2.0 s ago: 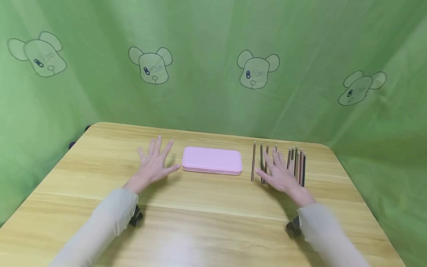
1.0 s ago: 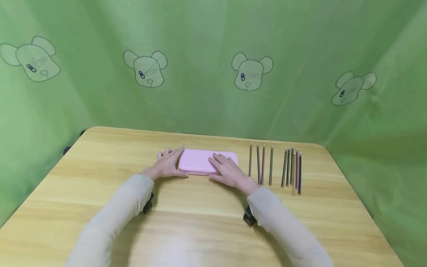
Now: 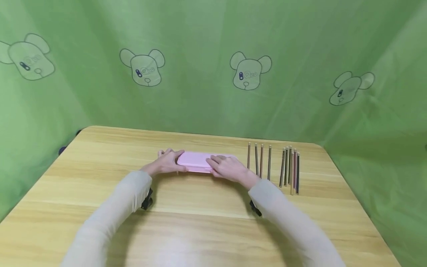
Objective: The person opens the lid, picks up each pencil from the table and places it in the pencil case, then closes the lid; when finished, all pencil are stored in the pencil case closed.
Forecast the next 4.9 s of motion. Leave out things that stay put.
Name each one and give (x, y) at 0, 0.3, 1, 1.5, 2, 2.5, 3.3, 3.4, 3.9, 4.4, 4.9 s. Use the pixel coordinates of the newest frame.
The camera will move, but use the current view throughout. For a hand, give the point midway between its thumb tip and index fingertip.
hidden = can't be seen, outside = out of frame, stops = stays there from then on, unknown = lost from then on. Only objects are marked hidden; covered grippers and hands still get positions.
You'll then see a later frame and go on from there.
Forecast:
right hand: (220, 164) (220, 164) (245, 146) (244, 147) (243, 159) (243, 160) (257, 156) (257, 157) (253, 162) (256, 164) (257, 160)

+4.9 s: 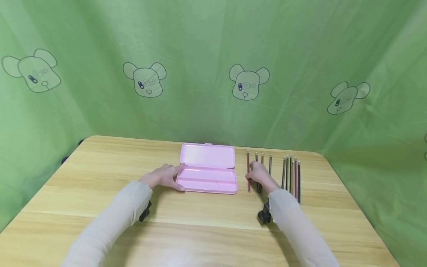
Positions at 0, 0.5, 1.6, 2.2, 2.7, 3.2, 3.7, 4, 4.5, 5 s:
red striped pencil: (248, 171) (247, 164) (210, 172) (205, 177) stops
right hand: (258, 170) (257, 163) (229, 173) (222, 176) (229, 170) (255, 159) (264, 163) (264, 165) (262, 168) (260, 167)

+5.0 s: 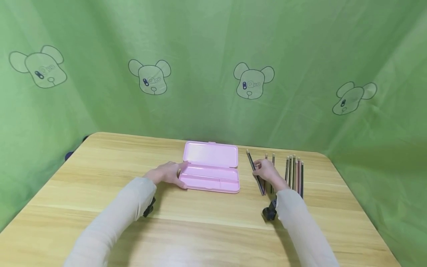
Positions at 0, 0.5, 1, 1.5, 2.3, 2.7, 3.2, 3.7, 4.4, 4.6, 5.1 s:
dark blue striped pencil: (255, 173) (249, 159) (227, 166) (214, 172) (209, 176) stops
right hand: (263, 167) (257, 156) (238, 166) (223, 172) (219, 174) (222, 170) (245, 163) (268, 160) (269, 169) stops

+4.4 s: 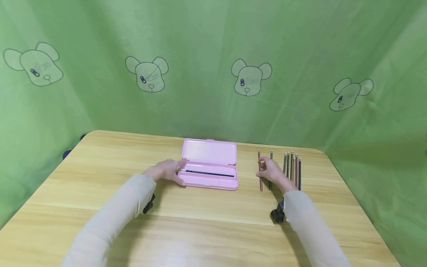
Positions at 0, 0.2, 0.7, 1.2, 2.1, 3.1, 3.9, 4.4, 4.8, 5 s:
red striped pencil: (260, 171) (258, 170) (257, 170) (254, 163) (221, 166) (208, 170) stops
right hand: (267, 165) (267, 166) (266, 168) (264, 162) (234, 167) (222, 168) (221, 166) (233, 163) (251, 162) (257, 162)

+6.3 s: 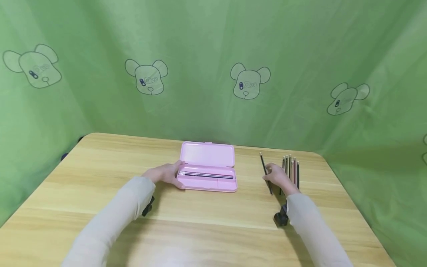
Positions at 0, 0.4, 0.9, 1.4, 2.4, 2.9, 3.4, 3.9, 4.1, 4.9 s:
dark green striped pencil: (266, 174) (263, 173) (251, 167) (240, 166) (214, 172) (207, 172) stops
right hand: (274, 171) (271, 171) (261, 166) (251, 167) (227, 171) (220, 169) (221, 169) (232, 167) (236, 167) (268, 169)

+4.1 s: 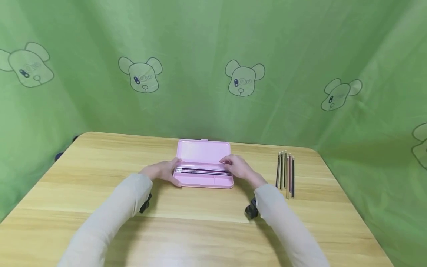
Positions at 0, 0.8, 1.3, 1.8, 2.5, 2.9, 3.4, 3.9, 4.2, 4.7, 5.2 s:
dark blue striped pencil: (293, 177) (293, 177) (293, 177) (293, 177) (294, 178) (296, 180) (298, 178) (285, 166) (269, 164) (245, 163) (222, 164)
right hand: (232, 163) (264, 165) (282, 167) (296, 168) (304, 174) (305, 176) (306, 174) (292, 164) (280, 164) (257, 163) (235, 164)

